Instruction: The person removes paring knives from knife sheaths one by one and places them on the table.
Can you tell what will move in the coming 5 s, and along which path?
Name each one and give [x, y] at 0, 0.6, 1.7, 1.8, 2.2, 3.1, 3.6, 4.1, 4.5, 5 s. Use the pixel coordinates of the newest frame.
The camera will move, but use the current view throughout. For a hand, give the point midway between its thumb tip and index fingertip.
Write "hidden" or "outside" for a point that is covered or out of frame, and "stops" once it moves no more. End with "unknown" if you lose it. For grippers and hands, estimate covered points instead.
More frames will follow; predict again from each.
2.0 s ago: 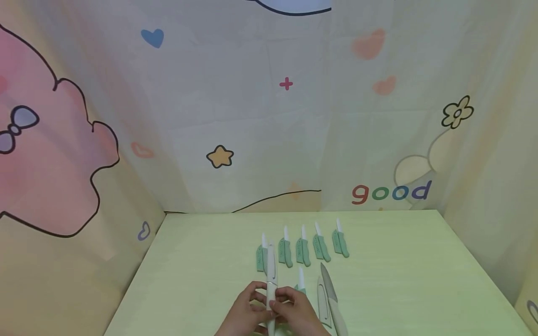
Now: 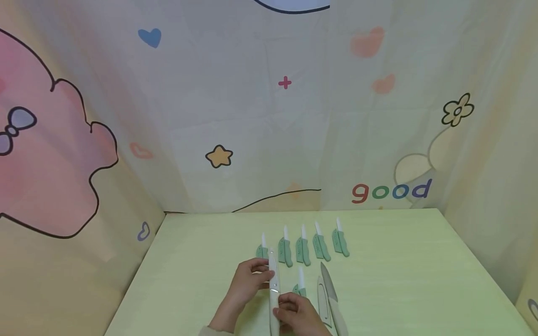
white-handled paring knife: [274, 304] [274, 304] [274, 305] [273, 305] [273, 307] [272, 309] [271, 310] [271, 311] [270, 313] [271, 316]
white knife sheath: [274, 270] [273, 270] [273, 269] [272, 268] [271, 268] [268, 264] [266, 262] [265, 262] [263, 259] [254, 255]
left hand: [274, 261] [274, 260] [274, 257] [274, 257] [273, 255] [270, 253] [268, 251] [267, 251] [264, 248] [256, 245]
right hand: [275, 297] [274, 298] [275, 300] [275, 301] [274, 305] [274, 311] [274, 313] [274, 314] [274, 316] [276, 321]

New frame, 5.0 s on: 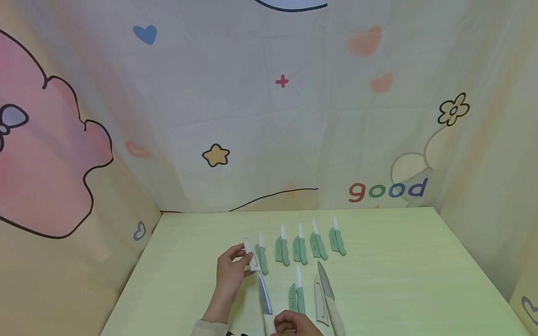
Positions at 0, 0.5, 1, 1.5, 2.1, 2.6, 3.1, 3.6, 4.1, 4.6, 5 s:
white-handled paring knife: [268, 315] [274, 305] [279, 295] [282, 291] [279, 296] [276, 302] stops
white knife sheath: [251, 255] [256, 265] [265, 277] [272, 288] [269, 297] [266, 302] stops
left hand: [253, 244] [259, 254] [269, 264] [274, 273] [273, 282] [270, 290] [270, 294] stops
right hand: [274, 320] [278, 310] [280, 299] [282, 294] [279, 299] [276, 305] [276, 304] [274, 304] [275, 305] stops

